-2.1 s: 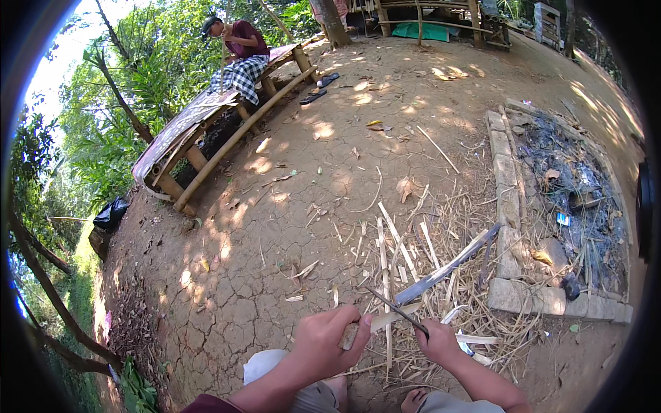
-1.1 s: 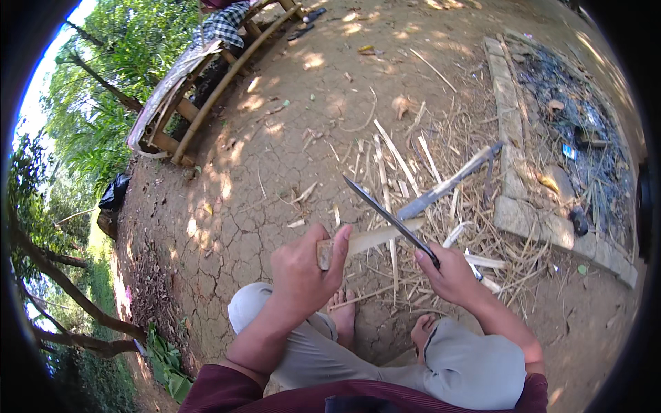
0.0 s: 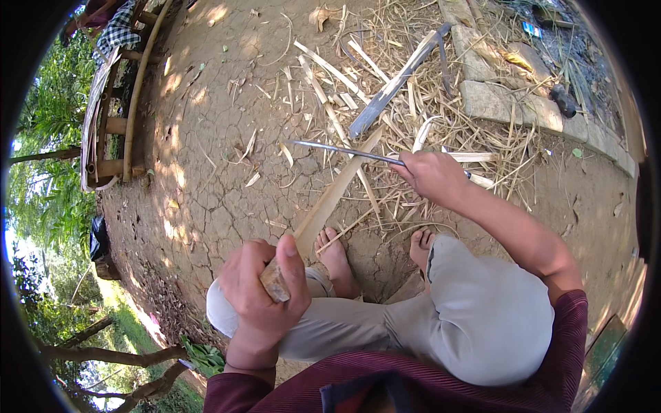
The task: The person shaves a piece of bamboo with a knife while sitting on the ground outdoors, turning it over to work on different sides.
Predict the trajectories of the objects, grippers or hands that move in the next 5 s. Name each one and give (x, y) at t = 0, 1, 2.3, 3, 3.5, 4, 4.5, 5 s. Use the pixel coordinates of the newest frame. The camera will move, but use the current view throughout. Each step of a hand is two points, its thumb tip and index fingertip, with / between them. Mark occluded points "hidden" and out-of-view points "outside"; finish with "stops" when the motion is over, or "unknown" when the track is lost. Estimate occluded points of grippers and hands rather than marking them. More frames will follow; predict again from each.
flat pale bamboo strip: (328, 203) (352, 216) (332, 204) (332, 188) (336, 187) (296, 173) (294, 187) (270, 195)
machete with reddish handle: (364, 155) (379, 154) (380, 151) (392, 142) (402, 142) (396, 152) (378, 178) (376, 161)
left hand: (284, 238)/(276, 262) (326, 260)/(317, 277) (285, 235)/(281, 260) (259, 224)/(267, 249) (260, 221)/(264, 258) (197, 193)/(212, 198) (149, 233)/(178, 248) (120, 267)/(138, 243)
right hand: (391, 173)/(407, 173) (404, 166)/(420, 168) (404, 166)/(414, 171) (404, 158)/(412, 166) (420, 162)/(425, 166) (411, 178)/(417, 186) (390, 191)/(396, 192) (396, 178)/(402, 181)

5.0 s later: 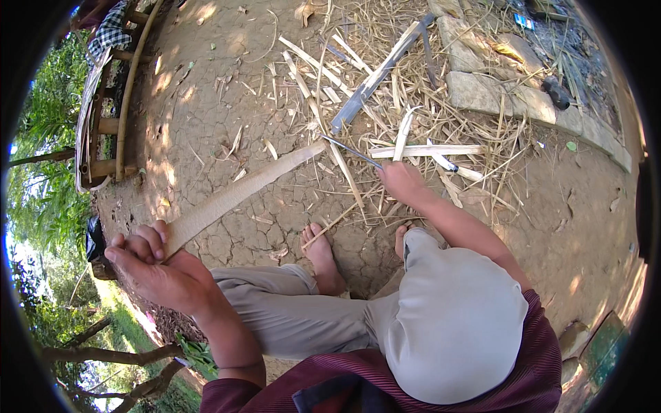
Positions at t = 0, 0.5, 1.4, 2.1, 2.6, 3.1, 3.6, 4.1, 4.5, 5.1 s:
flat pale bamboo strip: (241, 191) (248, 162) (219, 117) (230, 103) (227, 115) (233, 112) (230, 112) (224, 115) (229, 118) (227, 122)
machete with reddish handle: (359, 155) (354, 130) (359, 138) (367, 139) (368, 142) (366, 141) (371, 142) (363, 126) (361, 137) (363, 138)
left hand: (102, 263)/(117, 240) (112, 229)/(134, 212) (111, 102)/(126, 102) (105, 73)/(126, 66) (107, 86)/(136, 84) (115, 93)/(125, 95) (112, 100)/(120, 107) (104, 107)/(121, 99) (113, 94)/(127, 97) (106, 91)/(132, 87)
right hand: (380, 171)/(387, 174) (369, 153)/(377, 152) (373, 176)/(381, 170) (379, 169)/(388, 171) (381, 171)/(392, 173) (379, 170)/(392, 172) (379, 166)/(389, 163) (371, 168)/(383, 166) (378, 166)/(389, 168) (380, 167)/(390, 173)

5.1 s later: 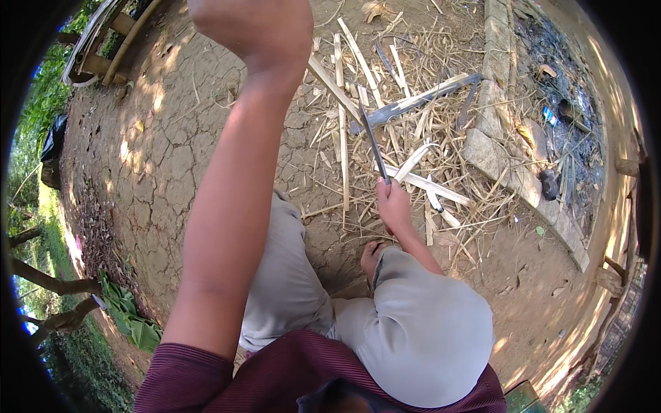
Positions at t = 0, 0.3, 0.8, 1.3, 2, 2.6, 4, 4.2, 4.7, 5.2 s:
flat pale bamboo strip: (320, 72) (319, 70) (327, 75) (311, 69) (290, 116) (420, 93) (455, 138) (346, 69) (338, 93) (396, 160)
machete with reddish handle: (375, 148) (373, 153) (377, 112) (375, 153) (371, 164) (389, 169) (389, 169) (383, 161) (379, 166) (327, 136)
left hand: outside outside outside outside outside (331, 14)/(326, 23) (355, 49)/(358, 43) (257, 39)/(268, 27) (274, 75)/(274, 57) (324, 167)/(296, 137)
right hand: (380, 181)/(385, 189) (376, 179)/(384, 185) (382, 163)/(387, 166) (378, 181)/(381, 193) (375, 182)/(391, 165) (388, 146)/(371, 153) (392, 156)/(385, 160) (393, 199)/(407, 187) (394, 216)/(404, 212) (394, 281)/(417, 236)

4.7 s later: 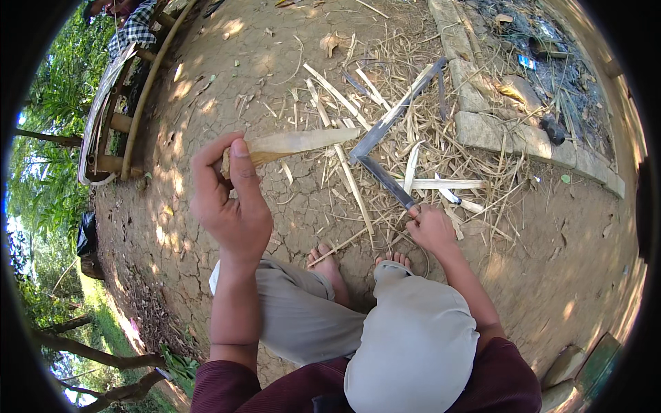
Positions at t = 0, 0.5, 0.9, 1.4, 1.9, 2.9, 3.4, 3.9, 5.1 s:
flat pale bamboo strip: (291, 144) (337, 176) (337, 188) (348, 191) (353, 209) (357, 210) (348, 228) (333, 203) (283, 150)
machete with reddish handle: (390, 184) (319, 175) (309, 187) (312, 207) (372, 193) (403, 181) (361, 205) (346, 202) (342, 149)
left hand: (241, 149)/(238, 136) (287, 200)/(258, 187) (297, 219)/(270, 217) (312, 234)/(288, 235) (328, 257)/(309, 263) (332, 254)/(315, 259) (336, 287)/(334, 282) (278, 262)/(284, 253) (185, 135)/(217, 137)
right hand: (414, 223)/(423, 217) (391, 275)/(398, 230) (374, 263)/(385, 229) (381, 269)/(395, 242) (407, 250)/(418, 230) (415, 223)/(427, 214) (400, 235)/(415, 229) (382, 236)/(392, 226) (355, 186)/(350, 191)

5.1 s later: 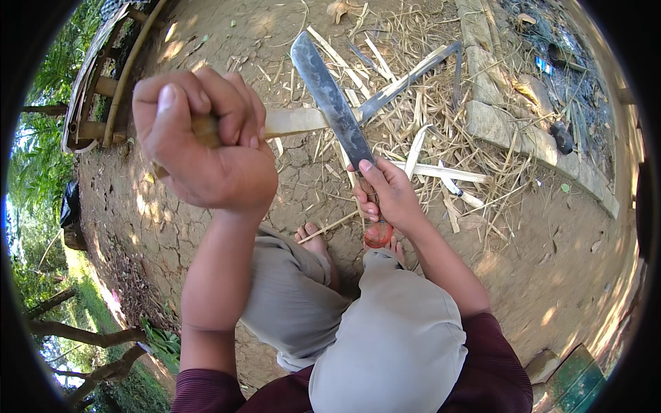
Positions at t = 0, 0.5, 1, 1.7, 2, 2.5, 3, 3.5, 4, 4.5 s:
flat pale bamboo strip: (289, 121) (285, 85) (270, 81) (273, 88) (285, 94) (277, 93) (280, 93) (284, 107) (289, 92) (276, 98)
machete with reddish handle: (343, 122) (376, 145) (442, 75) (444, 76) (377, 148) (469, 104) (379, 128) (373, 148) (379, 145) (395, 95)
left hand: (147, 93)/(193, 96) outside (171, 18)/(173, 16) (167, 27)/(169, 24) (182, 18)/(187, 13) (178, 21)/(183, 23) (180, 22)/(179, 24) (173, 22)/(181, 33) (166, 32)/(192, 35) (164, 36)/(178, 64)
right hand: (360, 168)/(352, 173) (380, 181)/(387, 183) (400, 153)/(396, 145) (408, 148)/(400, 149) (384, 171)/(392, 181) (394, 152)/(393, 150) (388, 157)/(393, 170) (379, 168)/(384, 179) (384, 180)/(392, 171) (401, 156)/(406, 150)

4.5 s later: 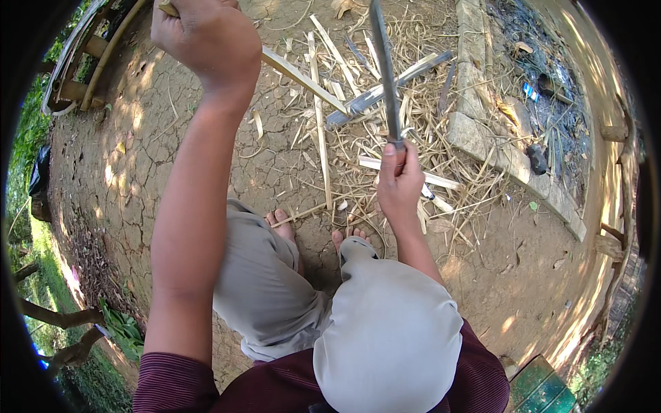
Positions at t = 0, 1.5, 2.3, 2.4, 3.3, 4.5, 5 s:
flat pale bamboo strip: (287, 69) (319, 61) (326, 66) (328, 69) (323, 79) (322, 68) (344, 60)
machete with reddish handle: (389, 93) (371, 138) (498, 121) (374, 141) (370, 141) (365, 138) (374, 131)
left hand: outside/(200, 15) outside outside outside outside outside outside
right hand: (386, 151)/(391, 147) (373, 178)/(378, 175) (417, 171)/(413, 158) (380, 173)/(387, 178) (370, 170)/(370, 186) (362, 177)/(375, 171) (374, 166)/(384, 163)

